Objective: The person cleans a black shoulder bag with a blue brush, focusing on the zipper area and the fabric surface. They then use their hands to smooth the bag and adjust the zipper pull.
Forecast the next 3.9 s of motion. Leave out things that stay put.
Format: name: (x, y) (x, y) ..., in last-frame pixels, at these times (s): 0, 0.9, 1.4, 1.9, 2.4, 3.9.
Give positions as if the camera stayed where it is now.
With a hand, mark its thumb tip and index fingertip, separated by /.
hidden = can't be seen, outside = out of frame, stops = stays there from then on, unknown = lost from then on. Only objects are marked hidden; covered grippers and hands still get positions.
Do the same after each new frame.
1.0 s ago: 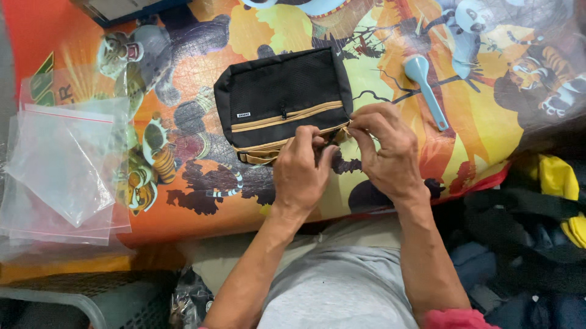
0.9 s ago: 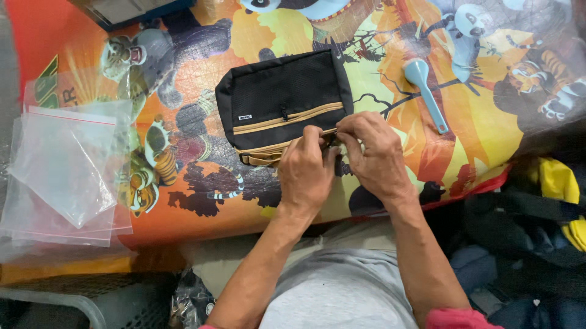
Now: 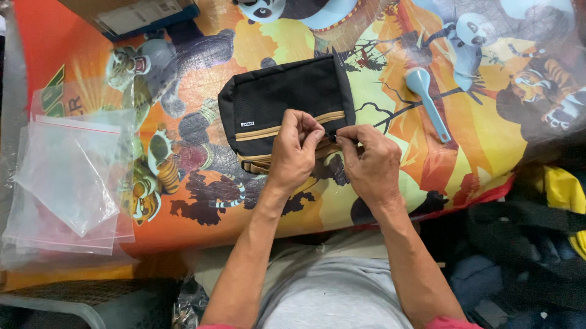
left hand: (320, 130)/(315, 124) (319, 130)/(316, 126) (317, 130)/(319, 121) (326, 136)/(323, 113) (323, 131)/(315, 108) (318, 126)/(310, 112)
right hand: (342, 135)/(339, 135) (337, 135)/(337, 138) (333, 137)/(330, 141) (333, 136)/(332, 140) (337, 132)/(333, 136) (326, 133)/(326, 132)

